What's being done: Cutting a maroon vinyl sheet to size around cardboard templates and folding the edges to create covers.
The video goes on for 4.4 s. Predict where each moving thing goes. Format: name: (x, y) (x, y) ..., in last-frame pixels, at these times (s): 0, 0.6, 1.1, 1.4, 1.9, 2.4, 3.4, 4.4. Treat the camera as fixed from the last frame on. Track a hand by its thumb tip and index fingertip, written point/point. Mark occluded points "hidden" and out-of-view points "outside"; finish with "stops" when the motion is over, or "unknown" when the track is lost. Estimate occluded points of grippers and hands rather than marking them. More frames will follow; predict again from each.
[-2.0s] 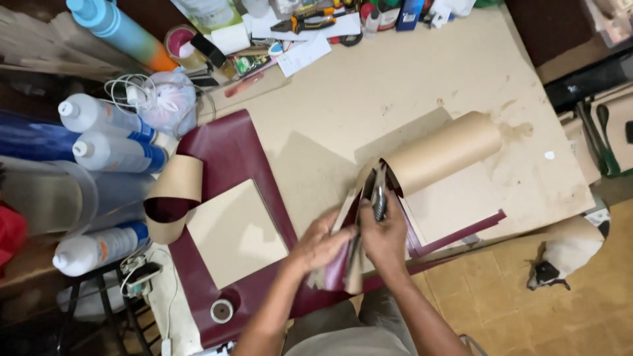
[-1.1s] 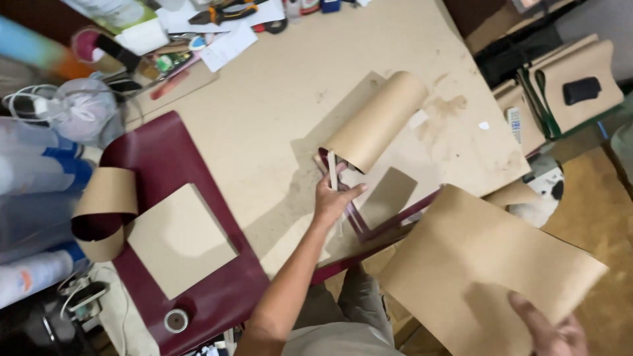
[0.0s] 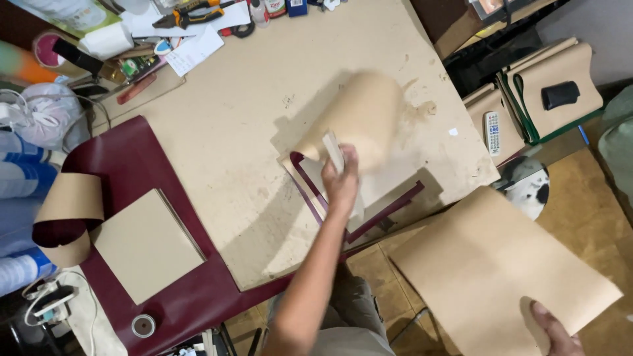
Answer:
utility knife with red end: hidden (421, 239) (389, 245) (393, 241) (403, 199) (348, 132) (328, 249) (372, 251)
bunch of narrow cardboard strips: (342, 173) (335, 245) (296, 154) (314, 127) (286, 155) (287, 158) (294, 215) (287, 166)
flat cut vinyl sheet, tan backing: (500, 272) (434, 162) (361, 184) (353, 186) (330, 187) (323, 193) (347, 183) (336, 200)
curled cut vinyl sheet, tan backing: (354, 119) (406, 115) (327, 132) (344, 123) hidden hidden hidden hidden
stack of maroon vinyl pieces and boards: (371, 193) (371, 193) (371, 193) (333, 213) (353, 155) (334, 191) (357, 177) (338, 181)
left hand: (354, 153)/(353, 151) (346, 229)/(339, 213) (323, 167)/(301, 152) (327, 158)/(308, 122) (305, 185)/(292, 163) (303, 187)/(291, 165) (323, 200)/(314, 199) (303, 187)/(300, 173)
right hand: (536, 306)/(536, 304) (433, 202)/(434, 199) (379, 210)/(387, 218) (384, 219)/(395, 227) (391, 194)/(397, 191) (341, 138)/(344, 130) (353, 213)/(347, 220) (355, 226)/(360, 228)

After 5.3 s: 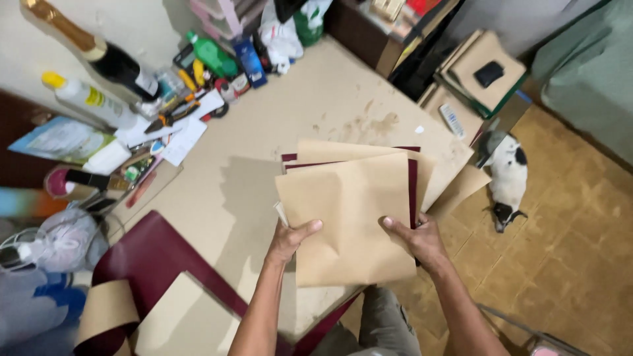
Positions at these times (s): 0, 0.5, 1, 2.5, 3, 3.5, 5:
utility knife with red end: (419, 227) (451, 236) (510, 138) (470, 109) (474, 148) (487, 167) (404, 261)
bunch of narrow cardboard strips: (282, 216) (301, 200) (394, 112) (386, 154) (387, 115) (439, 92) hidden
flat cut vinyl sheet, tan backing: (348, 220) (375, 220) (459, 112) (423, 140) (444, 125) (457, 113) (457, 113)
stack of maroon vinyl pieces and boards: (356, 188) (377, 183) (449, 84) (416, 139) (438, 126) (454, 115) hidden
white remote control: (452, 121) (452, 121) hidden (453, 108) (443, 108) stops
large roll of maroon vinyl: (158, 267) (158, 267) (158, 267) (158, 267) (158, 267) (158, 267) (337, 305)
left hand: (320, 221)/(310, 193) (340, 210)/(328, 192) (426, 111)/(415, 118) (400, 151)/(393, 152) (392, 120)/(387, 122) (438, 105)/(440, 101) (331, 316)/(329, 304)
right hand: (377, 220)/(392, 221) (416, 206)/(428, 211) (492, 137)/(495, 140) (466, 113)/(472, 107) (472, 136)/(472, 142) (479, 158)/(477, 164) (402, 238)/(403, 243)

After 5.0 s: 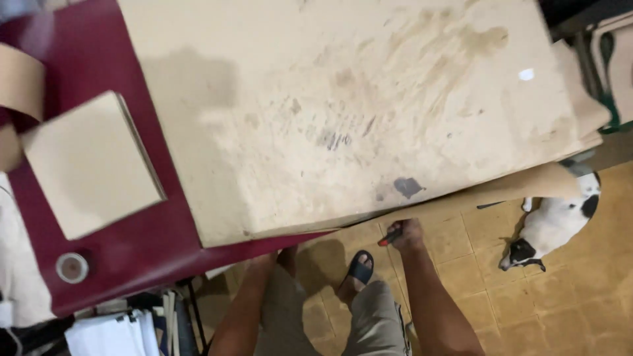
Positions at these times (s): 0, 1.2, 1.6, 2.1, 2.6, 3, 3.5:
utility knife with red end: (392, 235) (436, 321) (457, 335) (420, 314) (411, 261) (405, 248) (374, 223)
bunch of narrow cardboard strips: hidden (257, 345) (247, 353) outside (194, 339) (188, 290) (167, 278)
large roll of maroon vinyl: (297, 239) (290, 353) outside outside outside (211, 335) (141, 301)
left hand: (281, 242)/(286, 230) outside outside outside outside/(230, 351) outside/(224, 324) (145, 347)/(202, 309)
right hand: (405, 211)/(402, 217) (470, 285)/(447, 283) (446, 347)/(450, 307) (443, 354)/(424, 315) (419, 297)/(401, 275) (383, 294)/(357, 243) (362, 269)/(338, 231)

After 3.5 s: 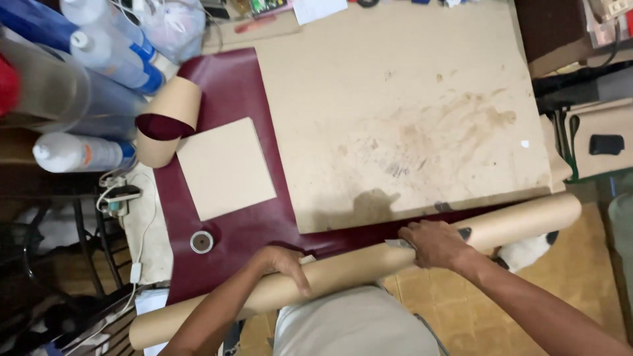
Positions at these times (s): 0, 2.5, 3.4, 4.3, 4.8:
utility knife with red end: (430, 238) (395, 26) (543, 218) (503, 179) (414, 145)
bunch of narrow cardboard strips: (303, 260) (391, 236) (427, 215) (340, 255) (333, 168)
large roll of maroon vinyl: (351, 265) (402, 192) (466, 224) (434, 217) (402, 211)
stack of cardboard squares: (226, 168) (226, 168) (226, 168) (226, 168) (365, 133)
left hand: (307, 298)/(315, 283) (451, 244)/(443, 235) (450, 228)/(432, 220) (384, 248)/(369, 220) (334, 171)/(329, 169)
right hand: (422, 266)/(403, 241) (390, 33)/(394, 37) (514, 224)/(500, 205) (482, 186)/(485, 181) (406, 148)/(403, 137)

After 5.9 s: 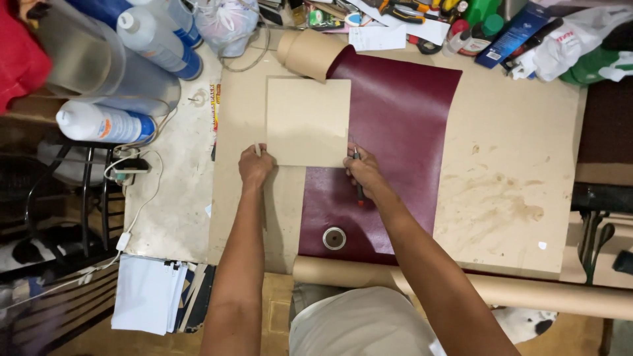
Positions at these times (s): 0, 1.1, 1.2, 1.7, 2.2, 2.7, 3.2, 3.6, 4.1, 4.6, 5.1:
utility knife with red end: (357, 176) (410, 182) (431, 188) (444, 152) (446, 150) (449, 156) (448, 170) (518, 265) (459, 245) (416, 223) (359, 174)
bunch of narrow cardboard strips: (259, 153) (309, 161) (328, 190) (341, 168) (350, 167) (351, 173) (351, 173) (319, 180) (322, 214) (314, 219) (271, 237)
cardboard square template: hidden (363, 134) (387, 137) (395, 107) (398, 104) (396, 107) (406, 113) (502, 189) (522, 188) (449, 154) (400, 114)
left hand: (261, 152)/(263, 148) (318, 156)/(316, 154) (343, 158)/(341, 154) (354, 134)/(353, 130) (354, 131)/(355, 129) (352, 130)/(351, 129) (357, 134)/(358, 134) (339, 169)/(340, 175) (340, 210)/(335, 203) (330, 220)/(324, 211) (284, 235)/(280, 227)
right hand: (345, 163)/(348, 149) (400, 169)/(403, 162) (423, 169)/(426, 163) (442, 144)/(441, 137) (442, 142)/(440, 138) (440, 147)/(440, 141) (437, 149)/(439, 148) (512, 241)/(520, 240) (471, 220)/(481, 233) (422, 194)/(430, 205) (368, 150)/(373, 157)

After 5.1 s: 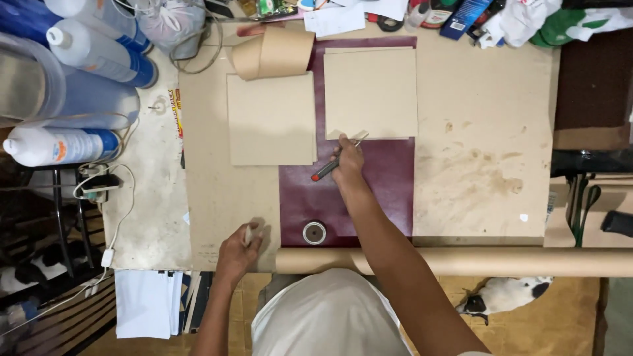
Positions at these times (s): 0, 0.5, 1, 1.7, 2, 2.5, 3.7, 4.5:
utility knife with red end: (334, 161) (332, 162) (331, 163) (429, 216) (427, 225) (424, 221) (435, 181) (419, 133)
bunch of narrow cardboard strips: (247, 237) (242, 238) (245, 243) (298, 224) (293, 252) (294, 251) (297, 211) (304, 168)
cardboard square template: (371, 94) (368, 92) (369, 92) (372, 192) (371, 196) (370, 195) (375, 197) (375, 197)
small tape roll: (314, 232) (314, 232) (314, 232) (314, 232) (324, 238) hidden (313, 194) hidden
left hand: (260, 234)/(257, 225) (255, 236)/(253, 228) (258, 240)/(255, 231) (313, 219)/(307, 215) (333, 246)/(328, 216) (333, 242)/(331, 223) (319, 200)/(313, 185) (328, 145)/(334, 131)
right hand: (342, 136)/(347, 142) (341, 131)/(336, 136) (341, 133)/(336, 138) (414, 213)/(414, 216) (413, 226)/(420, 225) (414, 226)/(414, 221) (423, 177)/(424, 176) (411, 134)/(419, 125)

